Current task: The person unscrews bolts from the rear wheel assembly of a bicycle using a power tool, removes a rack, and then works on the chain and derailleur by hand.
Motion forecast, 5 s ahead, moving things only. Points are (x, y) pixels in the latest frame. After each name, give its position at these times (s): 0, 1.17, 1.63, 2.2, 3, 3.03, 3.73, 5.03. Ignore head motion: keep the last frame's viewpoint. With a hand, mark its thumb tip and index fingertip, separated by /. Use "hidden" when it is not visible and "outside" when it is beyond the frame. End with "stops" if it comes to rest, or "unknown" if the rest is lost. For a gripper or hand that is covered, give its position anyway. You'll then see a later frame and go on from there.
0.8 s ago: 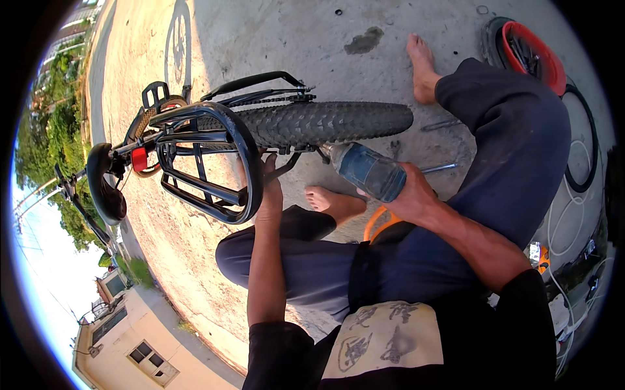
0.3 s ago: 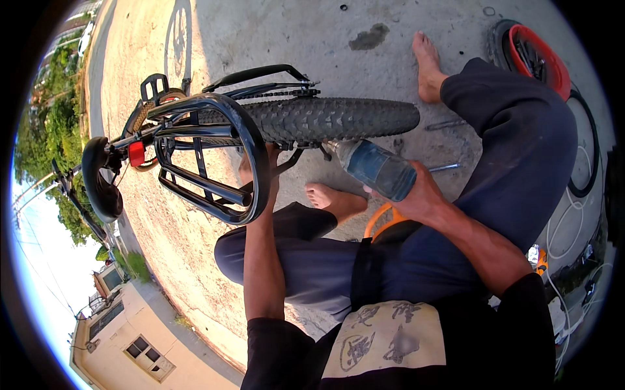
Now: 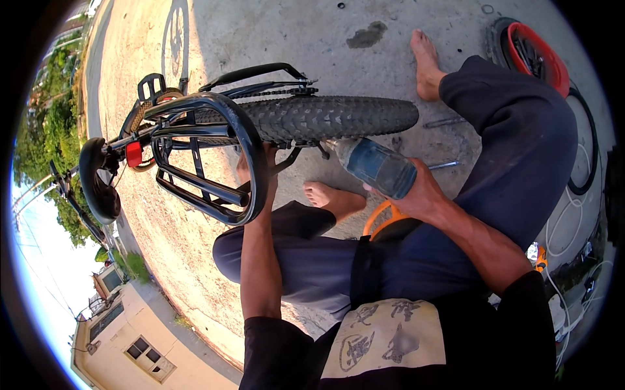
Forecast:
blue cordless impact wrench: (377, 168) (379, 166) (379, 166) (379, 166) (377, 167) (376, 167) (366, 169) (364, 173)
left hand: (269, 149)/(268, 143) (276, 148)/(271, 142) (275, 146)/(272, 140) (275, 145)/(275, 139) (277, 146)/(276, 142) (277, 146)/(276, 142) (274, 146)/(271, 139) (279, 150)/(277, 132)
right hand: (374, 188)/(380, 177) (380, 185)/(380, 168) (380, 186)/(381, 170) (380, 186)/(382, 170) (382, 181)/(383, 162) (382, 181)/(383, 162) (373, 190)/(375, 175) (363, 191)/(365, 167)

